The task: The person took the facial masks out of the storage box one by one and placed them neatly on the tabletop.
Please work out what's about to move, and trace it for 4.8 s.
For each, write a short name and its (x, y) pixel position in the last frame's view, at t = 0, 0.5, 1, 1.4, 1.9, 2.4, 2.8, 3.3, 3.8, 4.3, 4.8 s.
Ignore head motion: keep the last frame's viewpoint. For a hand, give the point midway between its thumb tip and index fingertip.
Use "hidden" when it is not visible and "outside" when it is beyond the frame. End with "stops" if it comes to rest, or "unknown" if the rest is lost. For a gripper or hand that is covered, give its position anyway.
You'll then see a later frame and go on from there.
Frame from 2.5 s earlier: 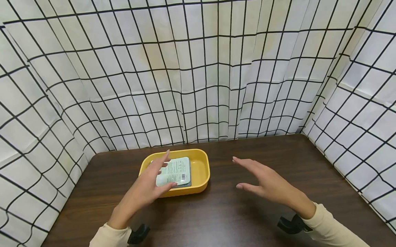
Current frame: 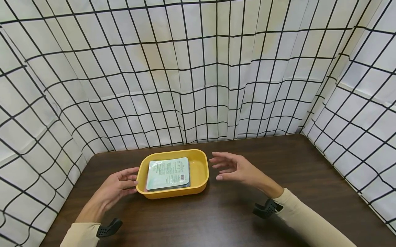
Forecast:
right hand: (207, 165) (196, 163) (187, 159) (182, 157) (173, 158) (170, 160) (170, 161) (169, 162) (172, 159) (168, 168) (168, 166)

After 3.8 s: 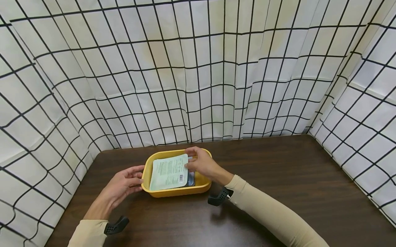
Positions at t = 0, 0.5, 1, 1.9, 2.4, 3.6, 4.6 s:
light green facial mask packet: (169, 172) (170, 173) (171, 172) (189, 164) (204, 160) (236, 156) (236, 166)
right hand: (177, 158) (173, 167) (173, 165) (192, 155) (209, 151) (240, 148) (240, 155)

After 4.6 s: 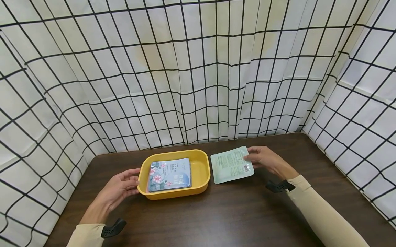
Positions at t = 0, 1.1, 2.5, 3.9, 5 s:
right hand: (236, 155) (235, 160) (218, 149) (187, 152) (171, 165)

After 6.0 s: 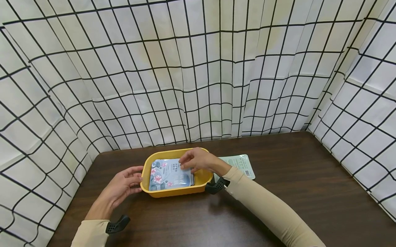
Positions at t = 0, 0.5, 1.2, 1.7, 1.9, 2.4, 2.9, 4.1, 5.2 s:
blue floral facial mask packet: (170, 174) (169, 172) (169, 173) (169, 172) (170, 171) (175, 166) (186, 158) (228, 152) (259, 154)
right hand: (173, 165) (175, 157) (174, 165) (173, 165) (174, 162) (180, 157) (192, 150) (232, 145) (263, 147)

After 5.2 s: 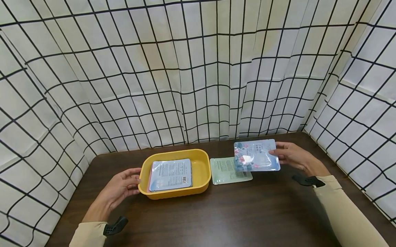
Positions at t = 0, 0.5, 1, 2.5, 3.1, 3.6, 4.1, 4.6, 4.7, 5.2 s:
blue floral facial mask packet: (256, 155) (268, 160) (272, 162) (270, 166) stops
right hand: (260, 148) (270, 152) (274, 153) (274, 152) (257, 147) (245, 145) (234, 144) (221, 145) (219, 145) (205, 146)

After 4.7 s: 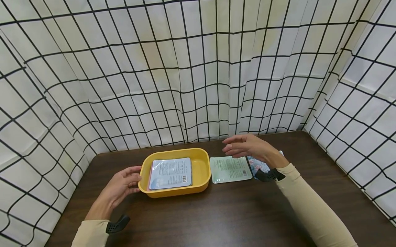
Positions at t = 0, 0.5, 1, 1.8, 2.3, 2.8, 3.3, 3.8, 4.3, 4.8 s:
right hand: (219, 145) (205, 146) (194, 148) (179, 155) (172, 160) (171, 161) (170, 163) (170, 164) (172, 158) (171, 161)

